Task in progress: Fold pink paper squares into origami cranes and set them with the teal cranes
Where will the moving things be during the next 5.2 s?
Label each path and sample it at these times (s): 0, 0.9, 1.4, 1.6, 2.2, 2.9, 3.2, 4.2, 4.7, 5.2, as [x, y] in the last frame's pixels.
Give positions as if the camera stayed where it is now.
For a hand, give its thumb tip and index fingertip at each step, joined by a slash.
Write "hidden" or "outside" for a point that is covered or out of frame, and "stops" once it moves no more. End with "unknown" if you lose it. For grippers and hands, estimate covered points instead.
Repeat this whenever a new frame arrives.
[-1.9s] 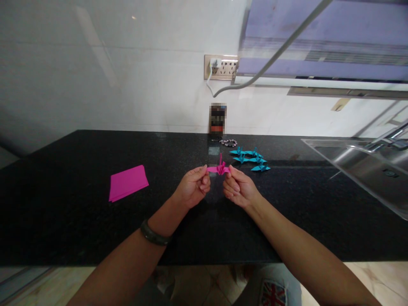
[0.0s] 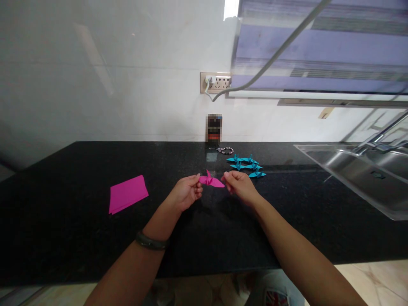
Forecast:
pink origami crane: [210, 180] [239, 168] [238, 173] [238, 174] [235, 174] [238, 175] stops
left hand: [202, 176]/[202, 181] [203, 177]/[206, 180] [203, 176]/[205, 179] [203, 177]/[205, 180] [203, 176]/[205, 179] [193, 171]/[193, 173] [204, 173]/[204, 176] [140, 200]/[132, 193] unknown
right hand: [226, 174]/[222, 182] [248, 166]/[248, 171] [243, 171]/[245, 176] [243, 172]/[244, 176] [240, 172]/[243, 177] [192, 198]/[197, 198] [195, 199]/[200, 201] [196, 201]/[201, 205] stops

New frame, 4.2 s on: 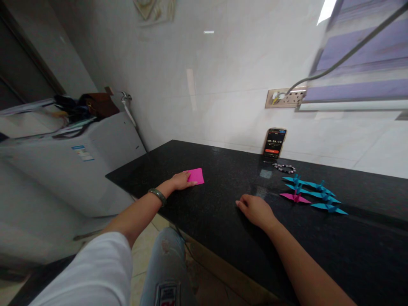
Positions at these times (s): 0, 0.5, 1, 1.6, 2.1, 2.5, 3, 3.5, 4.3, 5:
pink paper square: [196, 176] [196, 176] [194, 176] [193, 176] [191, 173] [196, 174] [201, 182] [205, 177] [237, 184] [247, 189]
right hand: [238, 202]/[242, 208] [238, 202]/[242, 208] [238, 201]/[243, 208] [238, 202]/[242, 208] [238, 201]/[243, 209] [237, 195]/[238, 201] [214, 180]/[216, 184] [218, 179]/[218, 186] [249, 183]/[251, 192] [259, 205]/[255, 203]

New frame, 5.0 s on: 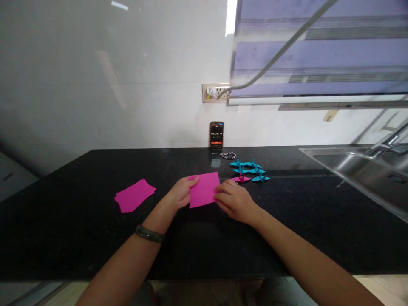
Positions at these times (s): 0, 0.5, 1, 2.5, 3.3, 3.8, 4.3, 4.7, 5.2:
pink paper square: [204, 190] [209, 189] [209, 187] [211, 188] [212, 190] [212, 192] [212, 195] stops
left hand: [202, 179]/[207, 177] [201, 177]/[212, 181] [209, 187]/[206, 181] [208, 186]/[205, 186] [209, 187]/[207, 187] [210, 187]/[209, 187] [210, 188]/[209, 189] stops
right hand: [219, 201]/[215, 199] [221, 191]/[223, 193] [219, 186]/[221, 187] [221, 184]/[223, 191] [221, 187]/[219, 180] [221, 189]/[217, 186] [219, 191]/[214, 186] [220, 190]/[213, 185] [219, 191]/[213, 188]

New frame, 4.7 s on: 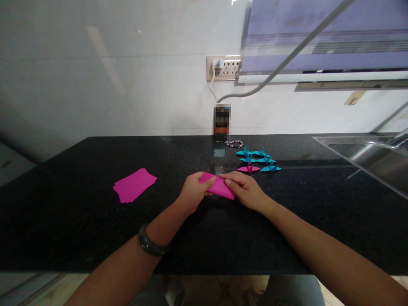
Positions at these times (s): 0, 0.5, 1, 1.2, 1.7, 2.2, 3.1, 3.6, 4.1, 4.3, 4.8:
pink paper square: [219, 186] [219, 187] [219, 189] [220, 189] [221, 191] [218, 187] [219, 183] [220, 184] [220, 196] [220, 198] [224, 189]
left hand: [217, 179]/[215, 180] [217, 179]/[215, 181] [219, 181]/[217, 183] [220, 182]/[218, 180] [222, 185]/[219, 183] [220, 184]/[216, 183] [216, 178]/[213, 178] [217, 180]/[214, 179] [218, 188]/[220, 191] [218, 189]/[219, 194] [221, 185]/[221, 188]
right hand: [228, 181]/[220, 175] [227, 182]/[219, 179] [225, 183]/[223, 186] [226, 184]/[224, 188] [227, 185]/[225, 189] [226, 188]/[218, 175] [228, 181]/[230, 186] [230, 180]/[233, 188] [229, 188]/[227, 192] [229, 188]/[228, 192] [222, 190]/[223, 190]

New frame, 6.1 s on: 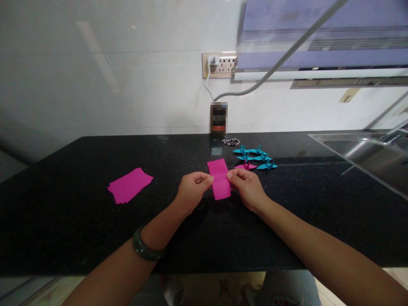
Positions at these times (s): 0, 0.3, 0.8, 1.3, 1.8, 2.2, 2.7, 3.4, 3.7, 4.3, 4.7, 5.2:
pink paper square: [219, 179] [218, 183] [220, 190] [220, 185] [212, 186] [212, 186] [216, 193] [209, 185] [205, 181] [212, 190] [210, 186] [214, 179]
left hand: [215, 178]/[213, 179] [220, 188]/[216, 168] [216, 186]/[218, 188] [207, 175]/[208, 166] [208, 174]/[209, 176] [207, 173]/[207, 176] [207, 169]/[212, 175] [207, 171]/[207, 175] [201, 167]/[200, 172] [211, 173]/[212, 179] [210, 171]/[214, 178] [210, 171]/[215, 174]
right hand: [228, 175]/[227, 178] [227, 184]/[224, 185] [223, 189]/[220, 188] [228, 184]/[225, 185] [226, 185]/[225, 190] [230, 179]/[229, 186] [221, 187]/[224, 195] [220, 189]/[223, 195] [222, 192]/[223, 196] [223, 191]/[214, 190] [220, 194]/[215, 190] [223, 180]/[224, 188]

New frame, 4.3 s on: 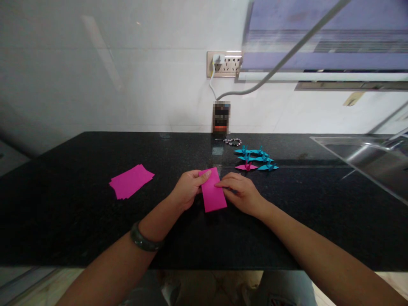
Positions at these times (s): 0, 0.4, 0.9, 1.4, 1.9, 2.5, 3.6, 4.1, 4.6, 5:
pink paper square: [212, 189] [211, 184] [215, 178] [217, 178] [217, 180] [218, 183] [218, 184] [218, 186] stops
left hand: [212, 172]/[213, 178] [211, 169]/[215, 177] [211, 170]/[216, 173] [211, 170]/[217, 173] [217, 177]/[221, 177] [219, 178]/[222, 178] [218, 181]/[218, 175] [220, 182]/[219, 178] stops
right hand: [224, 190]/[215, 188] [220, 192]/[215, 189] [224, 179]/[225, 187] [226, 178]/[227, 184] [225, 177]/[228, 185] [226, 178]/[224, 179] [226, 177]/[225, 184] stops

